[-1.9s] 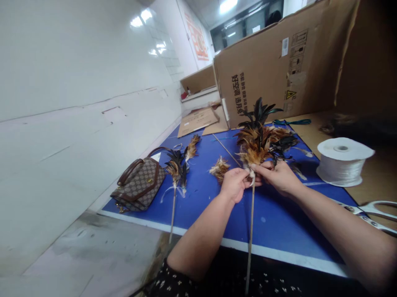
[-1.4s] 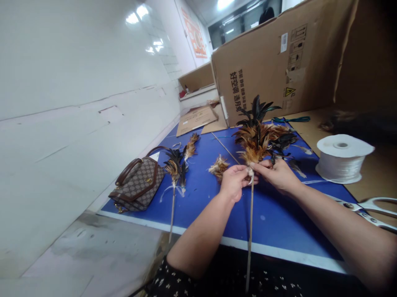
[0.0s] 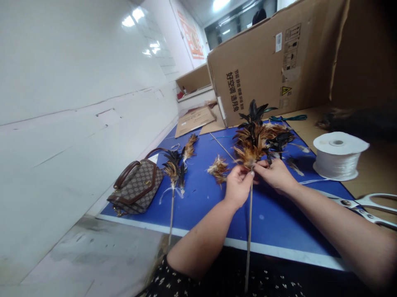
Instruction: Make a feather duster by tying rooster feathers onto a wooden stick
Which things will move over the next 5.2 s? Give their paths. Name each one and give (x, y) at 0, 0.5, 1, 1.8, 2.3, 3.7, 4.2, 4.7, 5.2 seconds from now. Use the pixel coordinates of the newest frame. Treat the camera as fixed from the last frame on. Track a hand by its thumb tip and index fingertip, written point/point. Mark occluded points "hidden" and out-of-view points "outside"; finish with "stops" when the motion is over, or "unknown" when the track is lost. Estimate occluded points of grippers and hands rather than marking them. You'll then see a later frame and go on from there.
long feather duster with brown and black feathers: (252, 163) (249, 163) (246, 163) (248, 165) (248, 165) (247, 163) (236, 166) (243, 164) (244, 167)
small brown feather tuft: hidden hidden hidden hidden hidden (214, 171) (221, 150) (243, 156) (245, 159)
left hand: (258, 171)/(251, 171) (254, 168)/(247, 174) (248, 169)/(245, 173) (253, 169)/(250, 173) (255, 171)/(249, 174) (251, 171)/(246, 174) (243, 168)/(242, 171) (248, 174)/(247, 173) (247, 171)/(248, 173)
right hand: (248, 163)/(258, 176) (248, 163)/(255, 175) (253, 165)/(253, 165) (250, 162)/(257, 170) (250, 163)/(256, 173) (223, 180)/(221, 180) (219, 158)/(227, 158) (244, 164)/(252, 167) (247, 164)/(254, 168)

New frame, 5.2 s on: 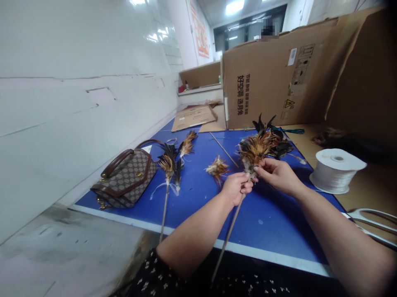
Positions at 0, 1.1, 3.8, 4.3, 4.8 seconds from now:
long feather duster with brown and black feathers: (249, 171) (249, 172) hidden (230, 157) (229, 159)
short feather duster tied with white string: (168, 179) (168, 179) (186, 145) (253, 163) (246, 163)
right hand: (254, 169)/(259, 173) (253, 169)/(259, 173) (178, 169)/(182, 179) (252, 204)/(255, 214) (239, 207)/(239, 214)

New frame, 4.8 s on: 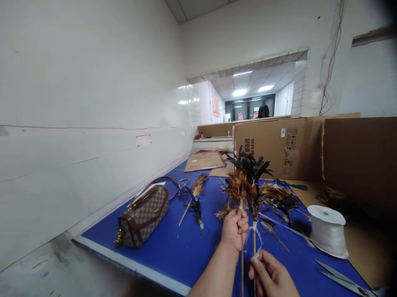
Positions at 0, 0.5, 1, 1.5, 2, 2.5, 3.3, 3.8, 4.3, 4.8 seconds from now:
long feather duster with brown and black feathers: (241, 205) (247, 208) (248, 210) (248, 211) (250, 213) (250, 214) (252, 219) (253, 222) (250, 218) (248, 214)
short feather duster tied with white string: (254, 213) (204, 184) (186, 206) stops
small brown feather tuft: hidden hidden hidden hidden hidden hidden hidden hidden (224, 211) (246, 201)
left hand: (244, 212)/(242, 213) (247, 211)/(250, 218) unknown
right hand: (252, 256)/(252, 269) (203, 207)/(205, 216) (254, 206)/(251, 203) (257, 215)/(257, 217) (253, 216)/(256, 220) (254, 216)/(256, 219) (253, 222)/(257, 221) (250, 212)/(253, 213) (227, 208)/(227, 211) (248, 202)/(251, 205)

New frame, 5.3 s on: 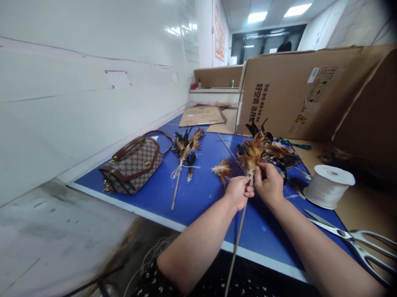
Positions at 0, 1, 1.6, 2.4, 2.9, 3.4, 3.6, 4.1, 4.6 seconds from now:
long feather duster with brown and black feathers: (251, 173) (261, 162) (284, 155) (299, 160) (293, 162) (279, 169) (278, 170) (275, 165) (287, 161)
left hand: (255, 178)/(249, 181) (274, 168)/(263, 174) (273, 173)/(275, 176) (278, 174)/(279, 169) (277, 173)/(278, 173) (279, 174)/(284, 186) (283, 178)/(282, 185) (285, 171)/(273, 179) (275, 169)/(273, 178)
right hand: (257, 168)/(257, 166) (270, 171)/(263, 174) (283, 169)/(278, 179) (288, 164)/(284, 169) (284, 165)/(281, 175) (280, 171)/(278, 179) (280, 172)/(278, 180) (277, 168)/(273, 175) (288, 165)/(282, 177)

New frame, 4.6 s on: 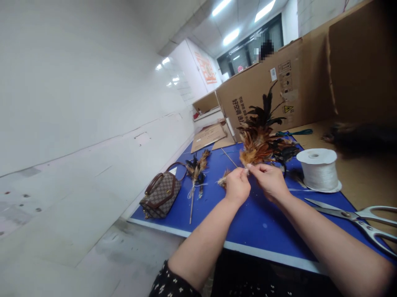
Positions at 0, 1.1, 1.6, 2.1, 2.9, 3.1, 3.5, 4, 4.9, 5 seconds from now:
long feather duster with brown and black feathers: (252, 160) (259, 159) (260, 160) (249, 166) (244, 164) (248, 163) (252, 164) (249, 166) (255, 159) (255, 160)
left hand: (247, 169)/(249, 177) (255, 177)/(259, 181) (251, 180)/(252, 171) (249, 175)/(253, 181) (247, 172)/(247, 180) (246, 173)/(250, 183) (254, 176)/(258, 182) (255, 184)/(255, 187) (255, 179)/(264, 183) (254, 181)/(262, 185)
right hand: (248, 164)/(252, 174) (254, 165)/(264, 173) (246, 168)/(253, 173) (249, 170)/(253, 175) (245, 169)/(251, 177) (245, 169)/(247, 175) (249, 167)/(253, 175) (248, 170)/(253, 179) (253, 167)/(250, 169) (253, 168)/(249, 170)

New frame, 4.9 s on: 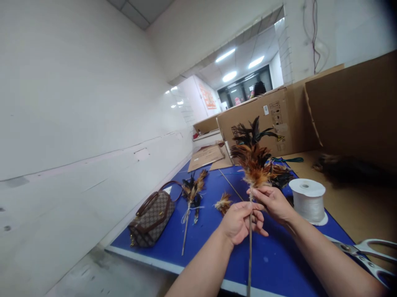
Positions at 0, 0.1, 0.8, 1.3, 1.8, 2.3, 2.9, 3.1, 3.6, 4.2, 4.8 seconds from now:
left hand: (253, 204)/(262, 208) (252, 206)/(260, 210) (261, 208)/(255, 212) (257, 211)/(256, 217) (259, 210)/(262, 215) (260, 215)/(251, 218) (261, 213)/(264, 219) (261, 215)/(256, 219) (257, 207)/(263, 212) (259, 207)/(248, 211) (254, 204)/(245, 207)
right hand: (252, 191)/(248, 193) (252, 192)/(247, 194) (249, 194)/(247, 198) (251, 193)/(247, 197) (253, 191)/(250, 195) (252, 194)/(248, 198) (254, 192)/(250, 198) stops

